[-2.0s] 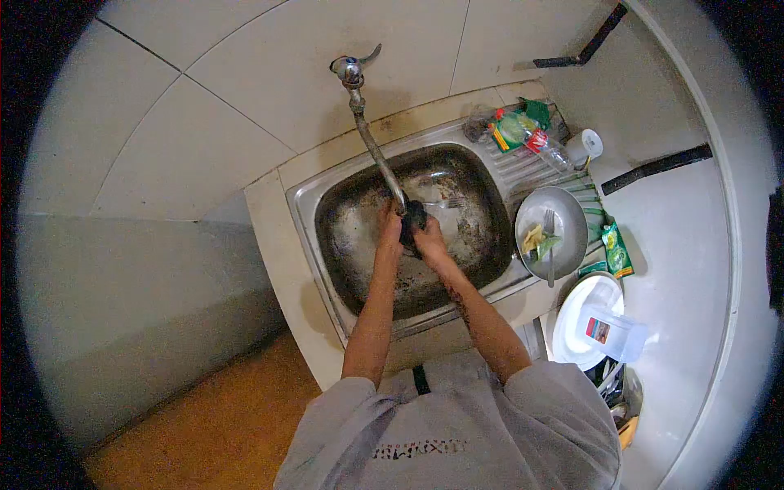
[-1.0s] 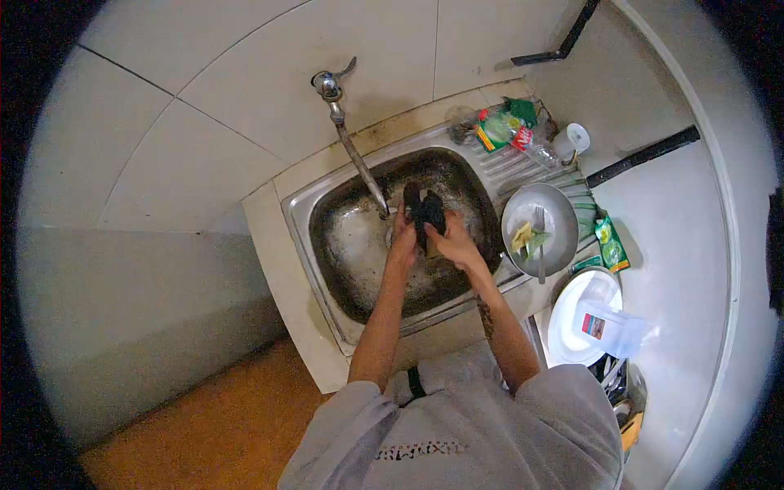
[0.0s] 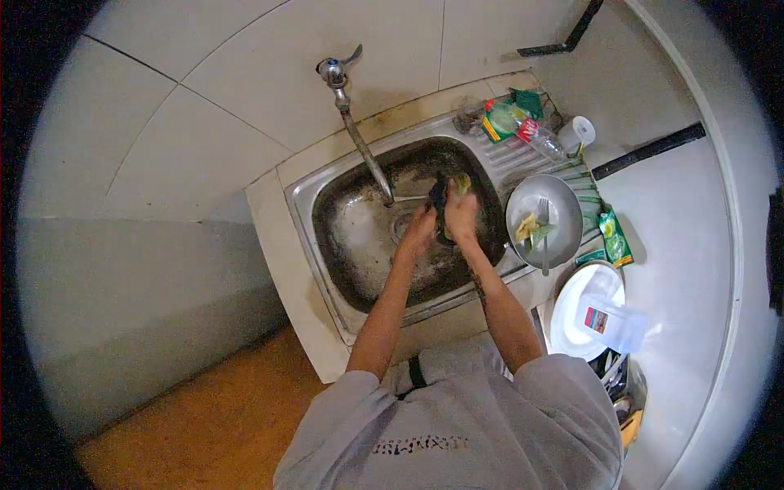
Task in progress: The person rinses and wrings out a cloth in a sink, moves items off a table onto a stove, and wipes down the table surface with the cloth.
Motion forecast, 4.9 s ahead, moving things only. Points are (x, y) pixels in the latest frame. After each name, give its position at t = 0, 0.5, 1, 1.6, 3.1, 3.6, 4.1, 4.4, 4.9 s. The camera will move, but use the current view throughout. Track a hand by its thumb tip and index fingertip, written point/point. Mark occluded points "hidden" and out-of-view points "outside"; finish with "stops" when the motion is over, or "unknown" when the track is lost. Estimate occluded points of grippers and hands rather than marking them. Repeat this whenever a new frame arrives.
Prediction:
dark cloth: (448, 196) (443, 199) (443, 203) (438, 219) (431, 225) (434, 213) (429, 214) (431, 219) (436, 207)
left hand: (434, 204)/(433, 195) (436, 198)/(440, 200) (441, 196)/(433, 182) (431, 186)/(435, 190) (409, 182)/(408, 194) (423, 194)/(427, 195) (412, 178)/(411, 194) (421, 181)/(420, 194) (427, 190)/(435, 197)
right hand: (447, 191)/(453, 191) (448, 208)/(457, 197) (444, 189)/(452, 193) (439, 217)/(445, 207) (434, 206)/(438, 206) (437, 192)/(446, 190) (443, 205)/(441, 199) (433, 201)/(425, 199) (432, 195)/(436, 192)

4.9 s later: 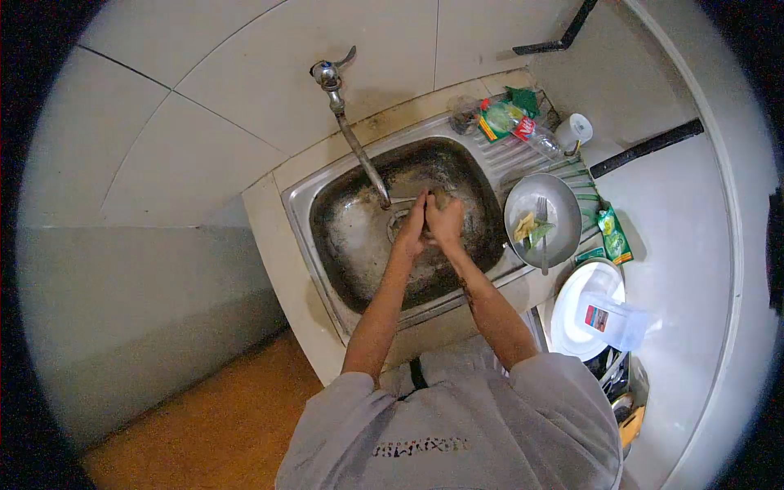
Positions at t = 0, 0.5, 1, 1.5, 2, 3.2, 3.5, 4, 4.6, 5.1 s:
dark cloth: (434, 208) (421, 205) (426, 208) (426, 212) (414, 220) (391, 214) (389, 210) (409, 213) (393, 217) (399, 213)
left hand: (424, 191)/(432, 198) (417, 182)/(397, 184) (418, 191)/(415, 190) (410, 192)/(414, 205) (400, 198)/(412, 199) (379, 200)/(368, 191) (373, 198)/(387, 198) (398, 200)/(395, 204) (376, 202)/(382, 201) (385, 196)/(377, 192)
right hand: (430, 197)/(434, 193) (432, 211)/(436, 200) (423, 214)/(432, 205) (420, 212)/(428, 195) (413, 215)/(418, 201) (376, 213)/(390, 192) (380, 201)/(391, 207) (401, 212)/(404, 194) (381, 212)/(394, 205) (397, 210)/(409, 195)

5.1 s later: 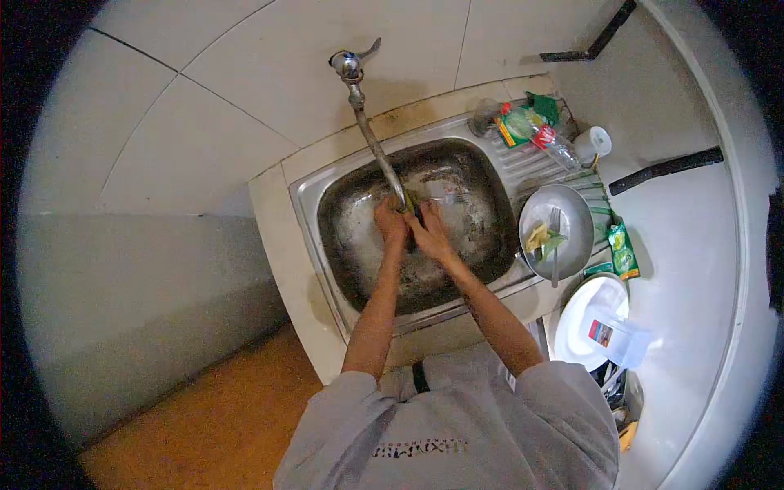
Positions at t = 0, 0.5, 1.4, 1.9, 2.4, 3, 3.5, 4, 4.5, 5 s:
dark cloth: (410, 213) (407, 219) (421, 213) (401, 226) (410, 215) (415, 216) (396, 204) (412, 210) (408, 209) (406, 207)
right hand: (409, 211)/(422, 196) (403, 202)/(403, 205) (420, 217)/(423, 195) (400, 210)/(400, 210) (403, 193)/(416, 191) (417, 205)/(424, 204) (389, 200)/(402, 187) (415, 212)/(429, 197) (398, 208)/(404, 198) (405, 198)/(421, 191)

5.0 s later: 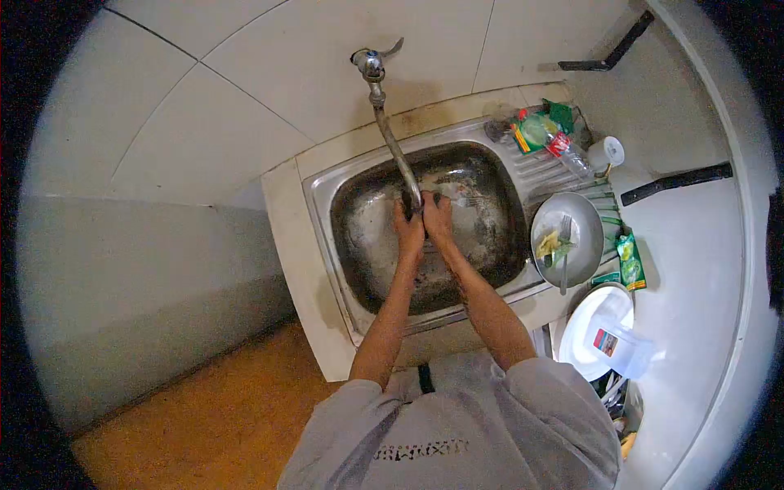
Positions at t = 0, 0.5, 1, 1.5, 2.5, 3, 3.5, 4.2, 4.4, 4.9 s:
left hand: (418, 203)/(405, 193) (417, 197)/(410, 197) (401, 195)/(401, 194) (420, 196)/(417, 195) (411, 188)/(419, 196) (413, 185)/(424, 193) (419, 191)/(429, 192) (417, 192)/(410, 200) (415, 201)/(407, 191) (414, 195)/(424, 201)
right hand: (419, 199)/(435, 193) (435, 207)/(433, 201) (408, 203)/(414, 196) (431, 211)/(445, 196) (427, 206)/(423, 194) (418, 203)/(419, 188) (430, 191)/(431, 179) (427, 203)/(417, 203) (413, 199)/(418, 196) (422, 196)/(428, 196)

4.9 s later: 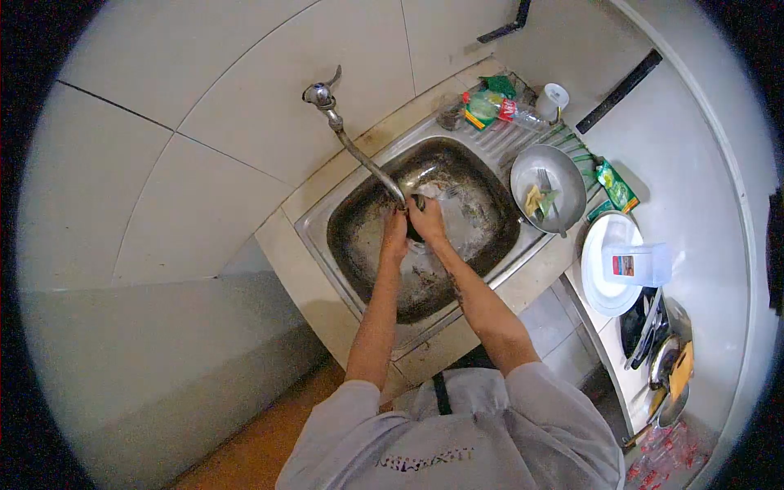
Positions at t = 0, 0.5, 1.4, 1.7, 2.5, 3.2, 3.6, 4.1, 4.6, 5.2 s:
dark cloth: (414, 220) (416, 219) (437, 220) (444, 219) (454, 206) (425, 231) (400, 220) (413, 206) (414, 209) (437, 218)
left hand: (398, 202)/(408, 206) (404, 192)/(394, 199) (426, 204)/(422, 207) (429, 199)/(434, 209) (447, 178)/(447, 182) (404, 207)/(409, 209) (377, 204)/(381, 203) (389, 193)/(383, 194) (398, 190)/(414, 192) (422, 190)/(420, 197)
right hand: (404, 199)/(410, 199) (424, 202)/(417, 208) (442, 197)/(444, 208) (446, 209)/(447, 200) (451, 188)/(453, 190) (421, 221)/(422, 216) (396, 205)/(399, 197) (403, 192)/(404, 191) (411, 187)/(414, 194) (432, 209)/(444, 193)

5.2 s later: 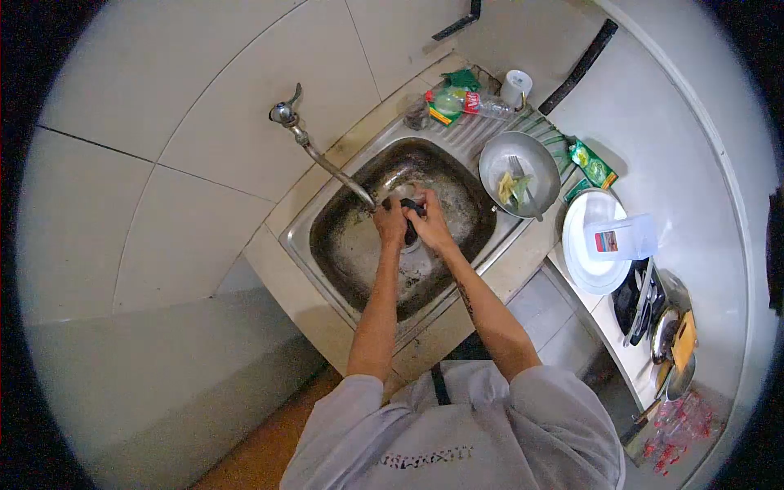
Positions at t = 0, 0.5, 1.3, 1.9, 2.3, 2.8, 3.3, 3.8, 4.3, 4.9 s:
dark cloth: (412, 217) (410, 222) (395, 224) (430, 218) (434, 231) (442, 233) (444, 231) (460, 207) (465, 217) (437, 202)
chrome faucet lever: (295, 96) (295, 96) (295, 96) (295, 96) (297, 97) (305, 107) (294, 132) (288, 133) stops
left hand: (393, 191)/(393, 198) (385, 211)/(374, 202) (362, 197)/(367, 201) (342, 203)/(341, 219) (308, 105)/(300, 94) (319, 106)/(311, 108) (306, 127)/(301, 120) (301, 128)/(298, 121) (302, 130)/(297, 122) (393, 215)/(390, 202)
right hand: (405, 208)/(415, 192) (402, 216)/(402, 209) (384, 219)/(390, 213) (419, 206)/(429, 203) (425, 225)/(434, 216) (431, 227)/(443, 218) (431, 229)/(444, 215) (453, 199)/(461, 168) (451, 212)/(456, 199) (411, 188)/(427, 180)

